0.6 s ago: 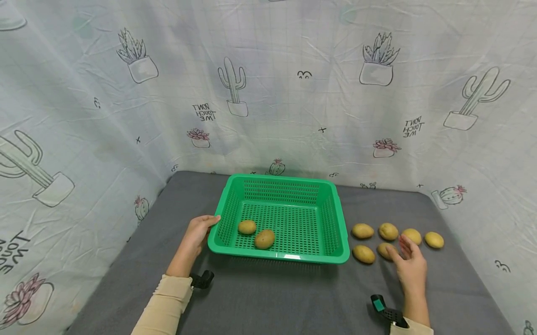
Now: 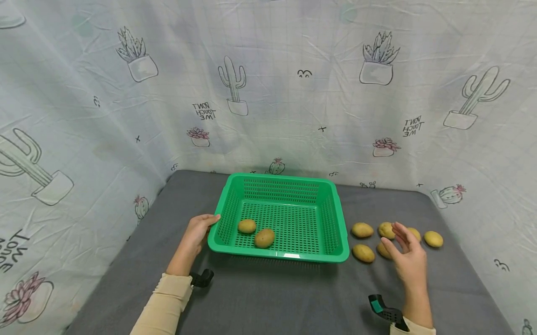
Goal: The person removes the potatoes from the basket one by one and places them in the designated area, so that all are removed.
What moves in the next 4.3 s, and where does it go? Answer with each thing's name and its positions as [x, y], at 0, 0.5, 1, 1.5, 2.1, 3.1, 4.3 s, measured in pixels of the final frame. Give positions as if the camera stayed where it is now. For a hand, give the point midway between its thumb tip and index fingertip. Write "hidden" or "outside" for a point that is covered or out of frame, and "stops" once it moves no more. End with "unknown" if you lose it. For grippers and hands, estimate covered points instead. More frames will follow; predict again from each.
right hand: [389, 232] [367, 228] [332, 225] [306, 198] [286, 185] [261, 202] [261, 236]

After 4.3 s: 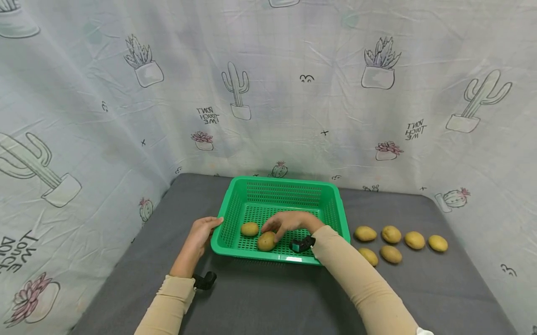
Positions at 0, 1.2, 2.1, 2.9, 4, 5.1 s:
large yellow-brown potato: [268, 242] [268, 243] [270, 236] [270, 218] [282, 194] [310, 195]
right hand: [263, 237] [261, 243] [265, 236] [265, 218] [278, 194] [307, 195]

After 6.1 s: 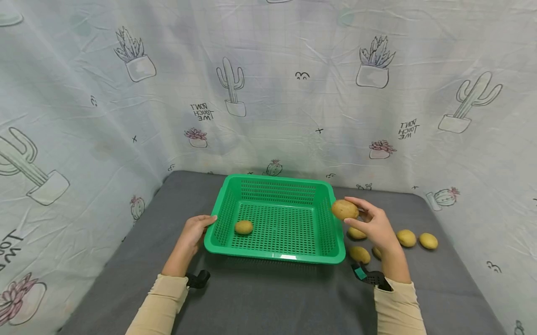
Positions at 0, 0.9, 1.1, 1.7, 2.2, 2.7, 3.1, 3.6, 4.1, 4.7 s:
large yellow-brown potato: [345, 209] [387, 228] [393, 232] [408, 250] [411, 254] [408, 254] stops
right hand: [345, 210] [386, 229] [393, 232] [410, 249] [412, 254] [411, 254] [412, 254] [417, 256] [420, 254] [416, 247]

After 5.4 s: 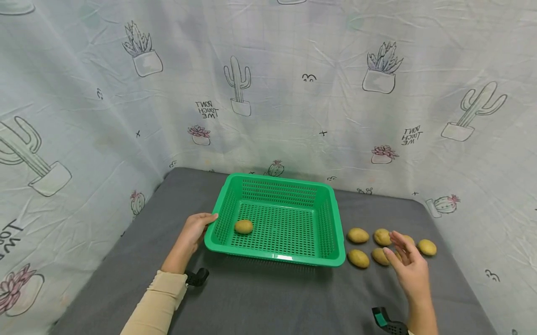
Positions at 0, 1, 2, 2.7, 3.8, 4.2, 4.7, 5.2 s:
right hand: [389, 242] [318, 219] [269, 185] [247, 181] [239, 209] [238, 219] [237, 226] [238, 228]

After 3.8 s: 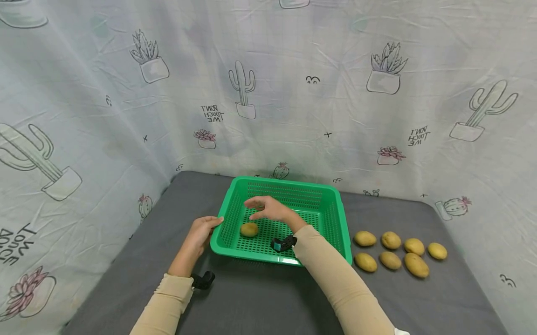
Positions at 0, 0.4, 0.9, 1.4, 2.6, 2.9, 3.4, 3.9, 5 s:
small yellow potato: [250, 230] [250, 230] [249, 229] [249, 229] [251, 223] [250, 219] [251, 212] [251, 203] [284, 208]
right hand: [244, 212] [243, 222] [242, 229] [243, 230] [245, 223] [244, 220] [244, 212] [245, 203] [277, 209]

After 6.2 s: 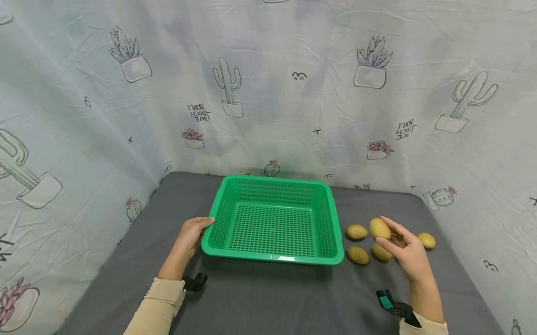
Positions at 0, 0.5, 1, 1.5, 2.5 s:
small yellow potato: [380, 230] [410, 245] [426, 251] [428, 259] [428, 259]
right hand: [380, 230] [410, 242] [428, 250] [430, 256] [432, 256]

